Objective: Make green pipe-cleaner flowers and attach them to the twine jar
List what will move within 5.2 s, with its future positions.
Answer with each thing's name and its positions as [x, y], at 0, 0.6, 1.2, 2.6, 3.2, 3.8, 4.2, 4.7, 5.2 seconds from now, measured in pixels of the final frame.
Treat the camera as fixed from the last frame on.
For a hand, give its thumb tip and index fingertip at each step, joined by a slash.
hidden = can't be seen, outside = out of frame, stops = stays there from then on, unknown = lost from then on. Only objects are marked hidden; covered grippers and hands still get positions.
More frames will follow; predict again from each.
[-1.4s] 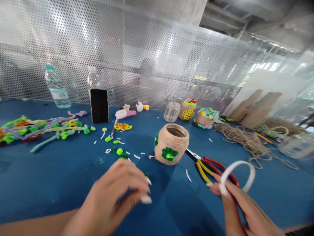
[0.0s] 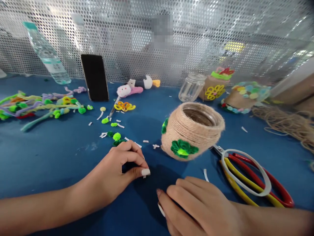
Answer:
small dark green pipe-cleaner piece: [147, 178] [146, 180] [145, 177] [145, 178] [155, 196] [155, 192] [156, 192] stops
left hand: [148, 167]/[146, 175] [141, 171]/[146, 178] [131, 171]/[151, 175] [134, 176]/[147, 174] [139, 194]/[143, 175] [138, 200]/[155, 196] [142, 210]/[163, 199] [144, 203]/[163, 196] [142, 199]/[163, 192]
right hand: [167, 201]/[159, 199] [165, 204]/[146, 188] [161, 198]/[145, 179] [161, 198]/[145, 182] [153, 210]/[157, 228] [150, 204]/[164, 222] [149, 205]/[163, 213] [158, 200]/[164, 212] [164, 203]/[163, 210]

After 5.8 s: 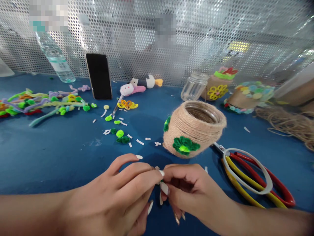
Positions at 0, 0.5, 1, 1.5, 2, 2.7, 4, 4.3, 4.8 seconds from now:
small dark green pipe-cleaner piece: [159, 184] [156, 181] [160, 189] [157, 181] [159, 190] [163, 166] hidden hidden hidden
left hand: [149, 195]/[159, 189] [147, 183]/[155, 183] [153, 185]/[156, 193] [124, 140]/[135, 120] [163, 190]/[159, 189] [171, 171]/[166, 162] [188, 139]/[186, 136] [184, 140]/[192, 143] [185, 140]/[184, 105]
right hand: [159, 196]/[164, 200] [162, 192]/[166, 204] [164, 197]/[167, 216] [162, 185]/[168, 212] [171, 211]/[161, 195] [238, 168]/[209, 148] [234, 112]/[215, 123] [237, 113]/[217, 133] unknown

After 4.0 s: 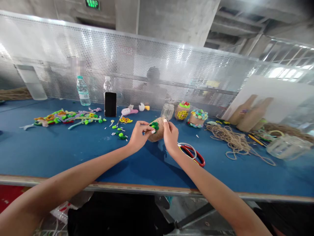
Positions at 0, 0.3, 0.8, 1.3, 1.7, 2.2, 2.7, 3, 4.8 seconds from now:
twine-wrapped jar with green flowers: [157, 129] [157, 130] [157, 130] [154, 127] [151, 129] [150, 128] [150, 132] [150, 133] [151, 131]
left hand: [152, 130]/[151, 129] [150, 131]/[153, 131] [152, 131]/[151, 118] [150, 143]/[150, 116] [149, 143]/[148, 113] [148, 142]/[149, 116] [144, 118]/[145, 115] [148, 117]/[147, 116] [141, 117]/[142, 118]

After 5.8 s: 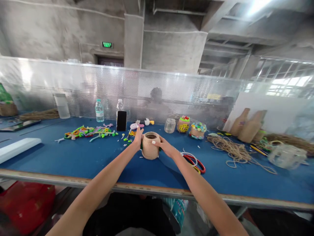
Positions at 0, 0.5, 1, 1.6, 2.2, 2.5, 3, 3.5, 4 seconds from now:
twine-wrapped jar with green flowers: [151, 146] [155, 140] [165, 137] [166, 132] [169, 132] [163, 134] [161, 136] stops
left hand: [146, 128]/[147, 128] [130, 121]/[131, 121] [138, 127]/[139, 127] [156, 138]/[156, 136] [154, 136]/[154, 134] [158, 138]/[157, 129] [156, 138]/[155, 129] [158, 145]/[151, 125] [151, 134]/[145, 121]
right hand: [152, 138]/[150, 134] [158, 132]/[156, 129] [170, 129]/[170, 127] [172, 125]/[167, 126] [175, 126]/[172, 126] unknown

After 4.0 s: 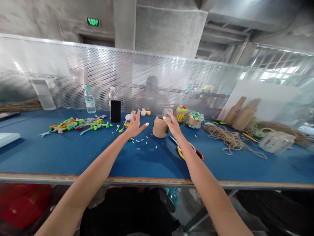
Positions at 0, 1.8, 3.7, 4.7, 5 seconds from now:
tangled bunch of colorful pipe cleaners: [78, 125] [78, 125] [78, 125] [72, 121] [78, 119]
left hand: [148, 124]/[141, 110] [133, 131]/[133, 129] [78, 114]/[77, 112] [77, 111]/[76, 110] [75, 110]/[75, 109]
right hand: [164, 118]/[165, 113] [168, 117]/[169, 115] [169, 117]/[169, 119] unknown

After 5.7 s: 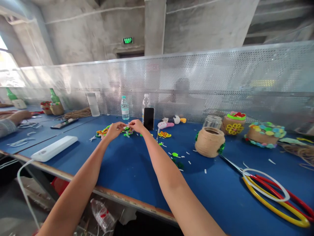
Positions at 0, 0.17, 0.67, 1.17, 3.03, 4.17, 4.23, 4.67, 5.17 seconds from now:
tangled bunch of colorful pipe cleaners: [120, 130] [120, 131] [120, 131] [121, 129] [124, 126] [123, 129] [123, 130] stops
left hand: [126, 124]/[126, 123] [126, 125]/[126, 123] [125, 123]/[125, 122] [126, 122]/[126, 121] [107, 125]/[105, 123] [114, 107]/[113, 108] [116, 109]/[115, 110] [119, 115]/[120, 114] [108, 101]/[106, 99]
right hand: [126, 123]/[127, 121] [129, 122]/[129, 120] [129, 120]/[129, 120] [128, 121]/[128, 120] [140, 95]/[137, 90] [124, 111]/[124, 108] [123, 112]/[123, 109] [117, 116]/[117, 116] [120, 115]/[120, 113]

